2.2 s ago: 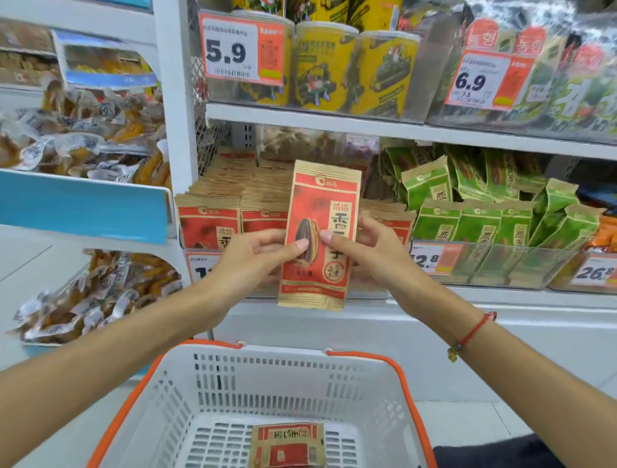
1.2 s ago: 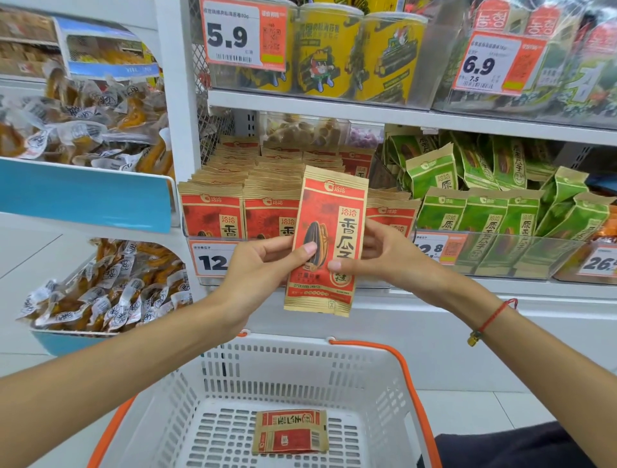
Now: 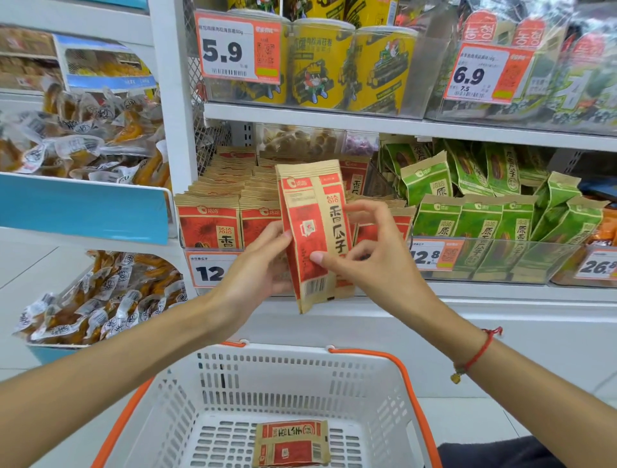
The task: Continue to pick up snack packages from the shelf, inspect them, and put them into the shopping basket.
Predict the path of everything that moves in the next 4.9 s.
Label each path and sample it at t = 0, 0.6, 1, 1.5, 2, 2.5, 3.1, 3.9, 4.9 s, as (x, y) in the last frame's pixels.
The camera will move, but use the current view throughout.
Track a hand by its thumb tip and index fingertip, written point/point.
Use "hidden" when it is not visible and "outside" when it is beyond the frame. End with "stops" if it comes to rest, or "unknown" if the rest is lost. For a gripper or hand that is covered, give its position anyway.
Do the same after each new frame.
red and tan sunflower seed packet: (316, 234) (329, 250) (333, 262) (326, 247) (306, 230) (348, 216) (373, 150) (371, 162) (364, 193)
left hand: (294, 227)/(317, 216) (314, 250)/(331, 233) (316, 257)/(335, 243) (308, 246)/(321, 233) (320, 241)/(303, 224) (306, 216)/(307, 197) (362, 146)/(355, 126) (363, 154)/(362, 148) (359, 180)/(343, 188)
right hand: (310, 252)/(339, 203) (339, 217)/(364, 237) (354, 210)/(367, 242) (334, 227)/(357, 209) (305, 268)/(315, 211) (388, 217)/(338, 218) (387, 163)/(386, 130) (387, 164)/(391, 148) (376, 174)/(372, 175)

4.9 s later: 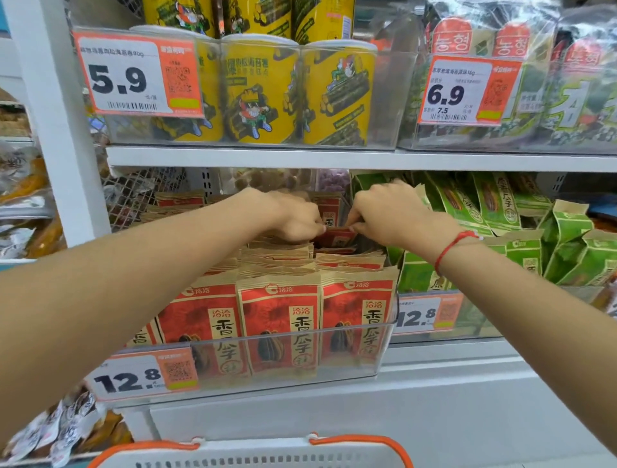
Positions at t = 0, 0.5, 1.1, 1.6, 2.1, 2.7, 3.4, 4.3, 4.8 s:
red and tan sunflower seed packet: (328, 209) (328, 209) (327, 216) (335, 222) (330, 195) (259, 339) (232, 349) (253, 378) (232, 359)
left hand: (327, 223)/(311, 231) (311, 202)/(309, 205) (309, 203)/(306, 205) (326, 207)/(328, 206) (293, 148)/(305, 142) (213, 351)/(241, 336) (187, 370)/(206, 341) (212, 405)/(224, 381) (194, 380)/(215, 353)
right hand: (347, 216)/(343, 217) (343, 215)/(335, 214) (344, 214)/(334, 211) (350, 223)/(346, 226) (329, 205)/(349, 158) (274, 289)/(271, 283) (218, 461)/(250, 348) (293, 310)/(264, 366) (245, 398)/(240, 336)

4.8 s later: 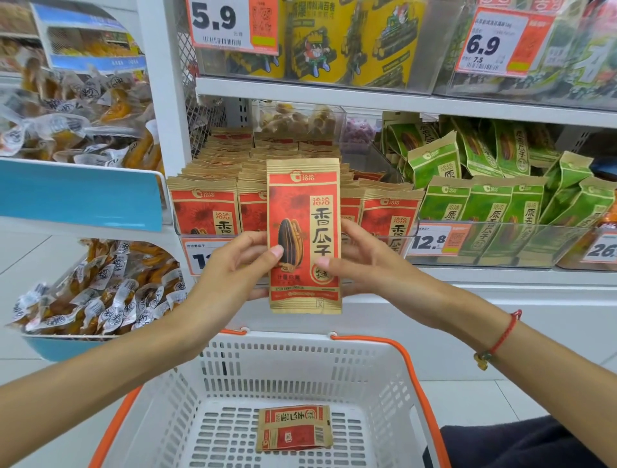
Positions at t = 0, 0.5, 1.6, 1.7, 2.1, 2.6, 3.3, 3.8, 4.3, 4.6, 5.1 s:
red and tan sunflower seed packet: (305, 236) (309, 243) (320, 267) (321, 267) (297, 232) (329, 217) (378, 159) (377, 135) (378, 141) (361, 146) (360, 164)
left hand: (281, 246)/(290, 235) (307, 236)/(320, 212) (291, 248)/(314, 230) (290, 250)/(314, 232) (272, 228)/(290, 209) (309, 234)/(319, 202) (369, 163)/(373, 129) (351, 137)/(363, 135) (366, 139)/(376, 133) (350, 144)/(340, 142) (354, 158)/(358, 159)
right hand: (316, 257)/(308, 225) (290, 295)/(301, 194) (355, 204)/(361, 228) (351, 206)/(357, 228) (308, 260)/(323, 213) (304, 269)/(313, 204) (380, 184)/(379, 140) (398, 146)/(393, 118) (400, 154)/(410, 131) (398, 155)/(383, 156) (383, 156)/(378, 155)

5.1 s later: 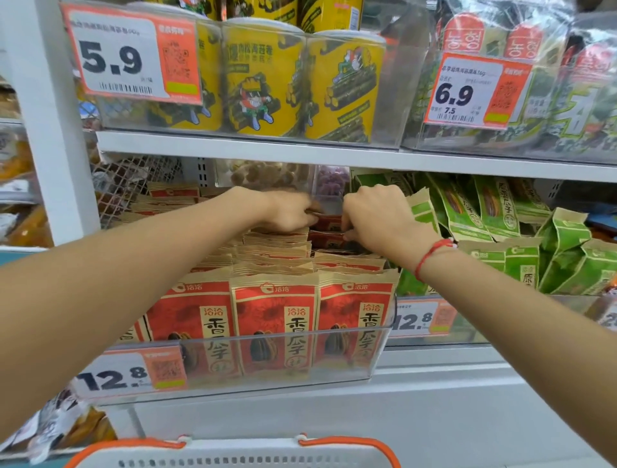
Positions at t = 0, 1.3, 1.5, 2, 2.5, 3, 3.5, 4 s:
red and tan sunflower seed packet: (326, 222) (322, 206) (324, 207) (318, 202) stops
clear plastic bin of red seed packets: (236, 345) (236, 345) (236, 345) (236, 345) (241, 336) (238, 324) (241, 307) (243, 303)
left hand: (318, 216)/(323, 216) (319, 204)/(312, 182) (310, 201)/(305, 187) (249, 285)/(229, 262) (181, 390)/(209, 319) (174, 369)/(206, 307) (183, 356)/(204, 294) (181, 349)/(209, 295)
right hand: (350, 215)/(346, 212) (348, 230)/(326, 234) (346, 232)/(331, 231) (302, 299)/(324, 278) (301, 387)/(270, 320) (293, 364)/(275, 299) (283, 331)/(284, 302) (282, 330)/(283, 302)

